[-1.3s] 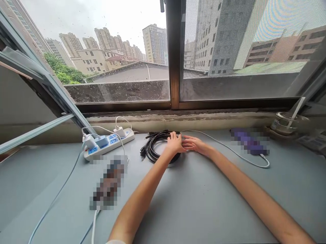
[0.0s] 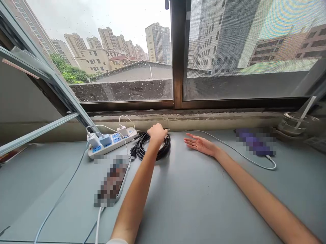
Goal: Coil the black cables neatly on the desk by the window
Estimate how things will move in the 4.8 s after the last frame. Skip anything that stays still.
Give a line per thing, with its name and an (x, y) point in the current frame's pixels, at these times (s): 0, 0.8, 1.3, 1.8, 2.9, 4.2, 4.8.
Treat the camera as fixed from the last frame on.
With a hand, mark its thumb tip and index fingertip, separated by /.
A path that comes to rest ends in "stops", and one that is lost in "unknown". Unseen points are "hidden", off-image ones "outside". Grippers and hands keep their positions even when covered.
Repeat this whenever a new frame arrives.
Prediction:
black cable: (152, 145) (152, 144) (153, 145) (152, 144) (130, 101) (187, 112) (193, 104)
left hand: (167, 131)/(161, 131) (170, 143)/(168, 142) (171, 140)/(163, 147) (169, 149)/(166, 148) (119, 87)/(120, 108) (145, 88)/(145, 107) (160, 83)/(173, 99)
right hand: (193, 137)/(187, 134) (192, 138)/(187, 134) (192, 137)/(187, 134) (192, 138)/(187, 134) (188, 140)/(183, 138) (275, 86)/(262, 112) (218, 106)/(217, 88)

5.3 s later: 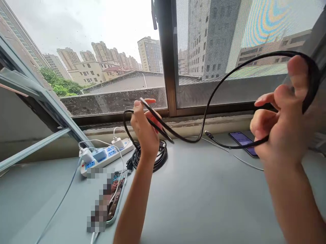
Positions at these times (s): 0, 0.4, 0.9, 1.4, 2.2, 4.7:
black cable: (206, 115) (203, 127) (205, 124) (204, 133) (210, 139) (227, 117)
left hand: (136, 100)/(156, 104) (179, 107)/(178, 140) (156, 95)/(172, 124) (181, 102)/(194, 122) (207, 127)/(201, 113) unknown
right hand: (274, 91)/(287, 61) (200, 144)/(211, 96) (217, 116)/(220, 91) (198, 141)/(201, 104) (212, 120)/(211, 108) (237, 130)/(263, 98)

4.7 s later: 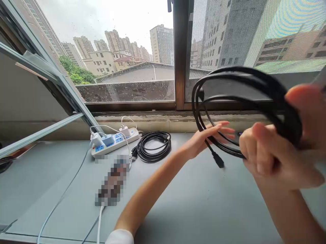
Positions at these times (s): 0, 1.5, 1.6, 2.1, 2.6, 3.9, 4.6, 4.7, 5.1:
black cable: hidden (222, 112) (221, 113) (215, 119) (203, 123) (204, 126) (195, 148) stops
right hand: (249, 125)/(289, 86) (235, 99)/(230, 86) (234, 100)/(228, 87) (226, 104)/(224, 93) (219, 105)/(249, 74) (210, 108)/(211, 95) (196, 136)/(197, 134) (197, 136)/(198, 134) (200, 136)/(200, 135)

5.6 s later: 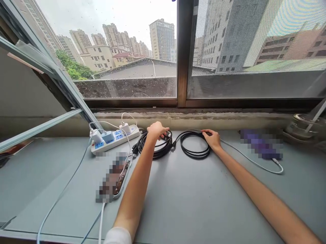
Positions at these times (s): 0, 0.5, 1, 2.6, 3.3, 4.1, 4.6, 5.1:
black cable: (155, 143) (155, 144) (155, 142) hidden hidden hidden outside hidden
left hand: (170, 129)/(165, 136) (175, 144)/(174, 144) (170, 142)/(169, 141) unknown
right hand: (204, 132)/(201, 132) (203, 132)/(200, 132) (201, 130)/(201, 132) (197, 127)/(186, 117) (302, 98)/outside (241, 117)/(238, 98) outside (292, 106)/(304, 87)

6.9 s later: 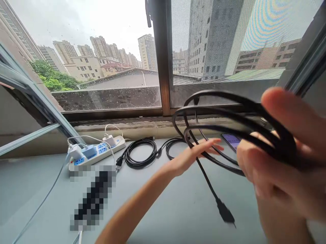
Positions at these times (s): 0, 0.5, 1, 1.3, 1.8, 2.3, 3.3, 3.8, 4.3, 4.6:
black cable: hidden (193, 115) (188, 133) (187, 135) (182, 128) (179, 132) (183, 141) (184, 145) (185, 148) (183, 149)
left hand: (215, 142)/(222, 149) (171, 114)/(172, 106) (183, 124)/(182, 123) (176, 110)/(172, 134) (178, 112)/(156, 138) (155, 108)/(149, 137) (178, 114)/(166, 136) (178, 114)/(171, 138) (175, 140)/(176, 137) (172, 142)/(173, 137)

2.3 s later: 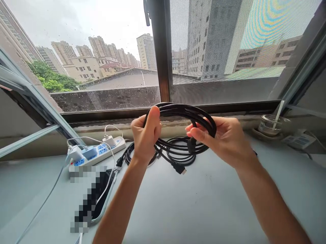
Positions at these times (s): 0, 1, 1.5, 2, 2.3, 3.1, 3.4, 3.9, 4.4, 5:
black cable: (179, 132) (184, 141) (185, 145) (186, 147) (184, 149) (183, 151) stops
left hand: (155, 108)/(149, 138) (178, 113)/(166, 136) (178, 113)/(171, 138) (175, 140)/(176, 136) (172, 142)/(174, 137) (171, 144)/(174, 140) (171, 144)/(173, 140) (171, 143)/(172, 142) (172, 144)/(172, 141) (159, 139)/(154, 142)
right hand: (190, 129)/(188, 131) (185, 123)/(177, 118) (185, 124)/(180, 126) (184, 131)/(182, 133) (186, 141)/(183, 135) (187, 140)/(185, 137) (188, 141)/(187, 135) stops

